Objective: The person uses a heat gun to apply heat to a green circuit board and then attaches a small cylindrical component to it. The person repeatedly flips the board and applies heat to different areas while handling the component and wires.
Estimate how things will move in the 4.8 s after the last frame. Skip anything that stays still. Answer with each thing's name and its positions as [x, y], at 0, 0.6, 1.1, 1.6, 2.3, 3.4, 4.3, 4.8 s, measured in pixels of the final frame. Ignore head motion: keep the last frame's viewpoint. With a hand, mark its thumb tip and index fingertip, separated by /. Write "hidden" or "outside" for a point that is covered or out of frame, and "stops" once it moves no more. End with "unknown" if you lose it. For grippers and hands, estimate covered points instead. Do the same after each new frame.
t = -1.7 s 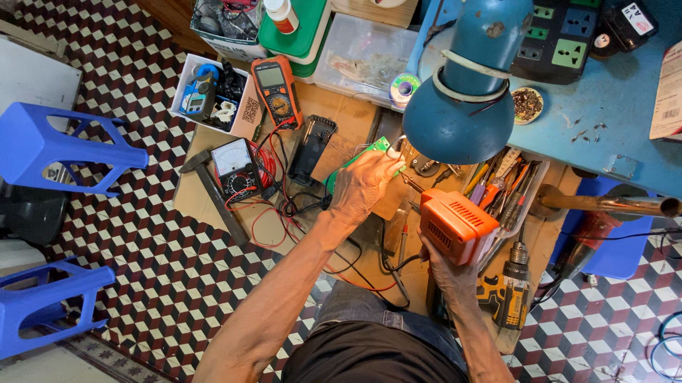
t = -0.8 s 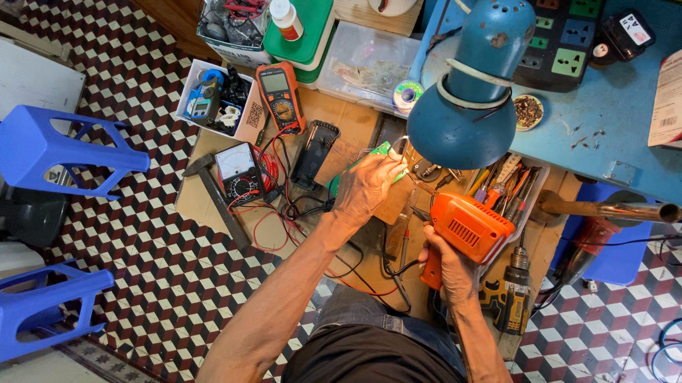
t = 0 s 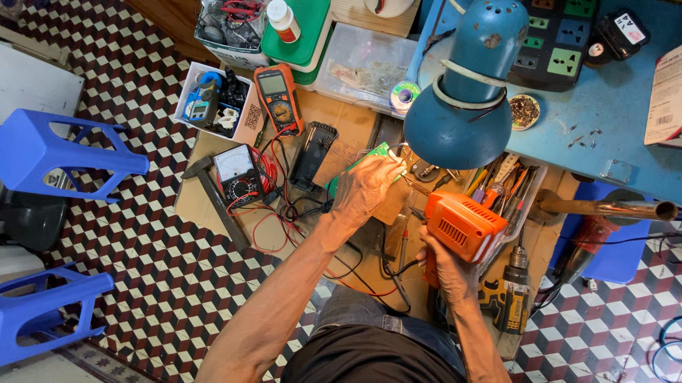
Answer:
orange soldering gun: [461, 229] [455, 232] [452, 234] [451, 235] [451, 237] [491, 248] [505, 220] [511, 226]
short white wire: [400, 149] [405, 162] [409, 170] [411, 174] [408, 180] [414, 189] [415, 181] [419, 180]
left hand: [400, 173]/[401, 166] [401, 176]/[399, 168] [402, 177]/[398, 172] [401, 180]/[399, 174] [400, 182]/[400, 174] [403, 184]/[405, 177] [406, 179]/[401, 174] [405, 180]/[416, 163]
right hand: [426, 234]/[430, 224] [420, 242]/[441, 219] [420, 243]/[431, 226] [419, 241]/[437, 217] [416, 237]/[430, 216] [479, 260]/[502, 251] [500, 233]/[525, 200] [465, 230]/[475, 209]

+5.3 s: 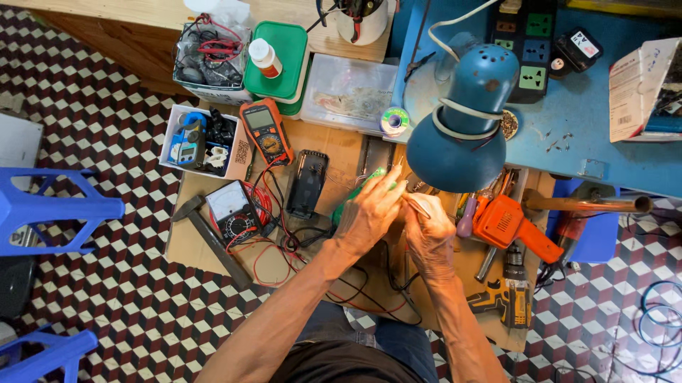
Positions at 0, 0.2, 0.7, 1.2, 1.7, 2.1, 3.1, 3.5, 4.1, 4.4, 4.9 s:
green circuit board: [360, 194] [379, 200] [380, 206] [380, 206] [379, 207] [385, 207] [370, 218] [374, 228] [377, 228] [380, 225] [373, 226]
short white wire: [418, 205] [428, 204] [441, 212] [438, 224] [449, 244] [461, 272] [471, 271] [463, 273] [448, 256] [440, 248] [416, 249]
left hand: [399, 206]/[402, 181] [384, 227]/[370, 167] [380, 230]/[371, 178] [381, 233]/[370, 180] [381, 234]/[370, 180] [391, 230]/[377, 178] [373, 232]/[387, 199] [374, 217]/[393, 215] [377, 218]/[395, 213] [379, 225]/[392, 211] [372, 226]/[388, 211]
right hand: [407, 205]/[406, 195] [412, 199]/[413, 195] [416, 201]/[422, 205] [410, 206]/[412, 203] [418, 207]/[419, 217] [431, 243]/[432, 243] [428, 236]/[430, 228] [425, 230]/[426, 220] [413, 223]/[415, 214] [405, 217]/[410, 211] [390, 215]/[397, 212]

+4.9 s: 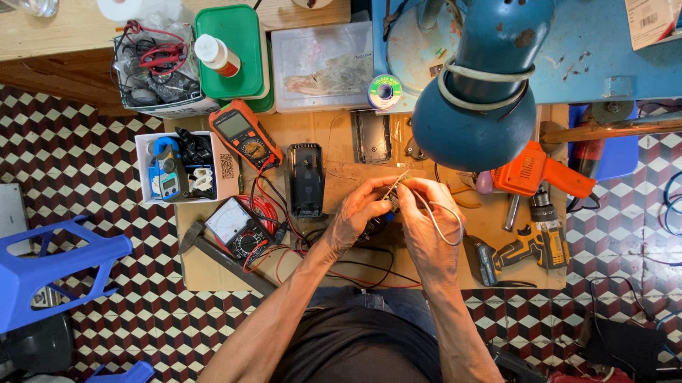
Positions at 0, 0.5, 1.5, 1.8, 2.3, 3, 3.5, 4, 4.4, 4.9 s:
green circuit board: [386, 204] [381, 203] [383, 201] [380, 201] [376, 202] [384, 192] [382, 193] stops
short white wire: [440, 218] [451, 193] [453, 177] [453, 184] [464, 193] [456, 220] [451, 227] [448, 217] stops
left hand: [385, 204]/[396, 182] [382, 196]/[393, 186] [389, 190]/[394, 186] [388, 187]/[393, 194] [381, 186]/[396, 186] [378, 176]/[380, 172] [381, 186]/[384, 174] [388, 185]/[382, 165] stops
right hand: [403, 189]/[408, 183] [406, 182]/[404, 179] [409, 176]/[411, 174] [410, 177]/[410, 172] [419, 176]/[421, 163] [410, 185]/[414, 180] [405, 189]/[410, 184] [403, 185]/[407, 181] stops

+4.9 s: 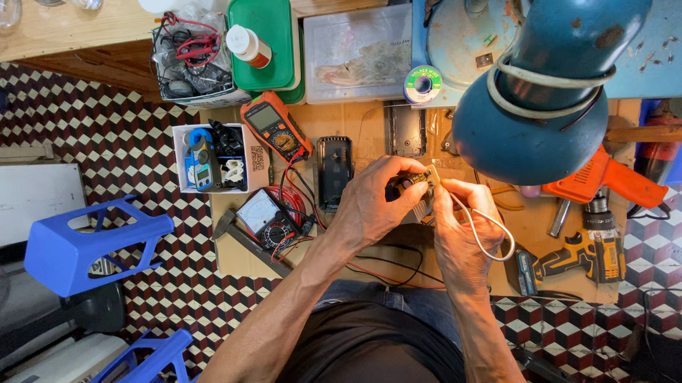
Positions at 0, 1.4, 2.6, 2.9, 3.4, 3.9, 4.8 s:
green circuit board: [413, 191] [411, 204] stops
short white wire: [487, 229] [499, 230] [501, 224] [501, 220] [499, 218] [500, 220] [504, 211]
left hand: [423, 187]/[417, 169] [432, 181]/[430, 175] [431, 182]/[430, 178] stops

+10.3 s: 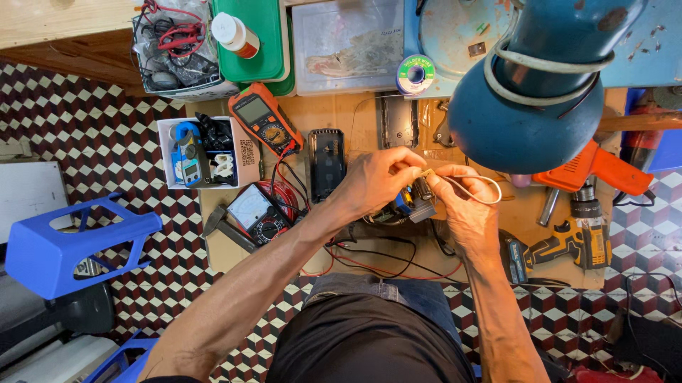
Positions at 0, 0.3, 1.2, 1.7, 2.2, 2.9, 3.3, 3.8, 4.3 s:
green circuit board: [402, 200] [403, 193] [405, 167] [419, 182] [418, 190] [400, 189] [399, 187] stops
short white wire: [475, 187] [479, 183] [465, 178] [477, 175] [479, 177] [465, 190] [521, 184] [492, 205] [479, 181]
left hand: [416, 171]/[418, 166] [409, 213]/[408, 178] [404, 196]/[409, 168] [424, 207]/[414, 171] [447, 176]/[454, 146] [409, 166]/[408, 152] stops
right hand: [433, 179]/[436, 174] [436, 174]/[437, 170] [437, 177]/[438, 165] [449, 179]/[446, 168] [453, 180]/[455, 170] [444, 195]/[438, 196] [502, 173]/[489, 172] [442, 170]/[444, 159] [424, 161]/[427, 149]

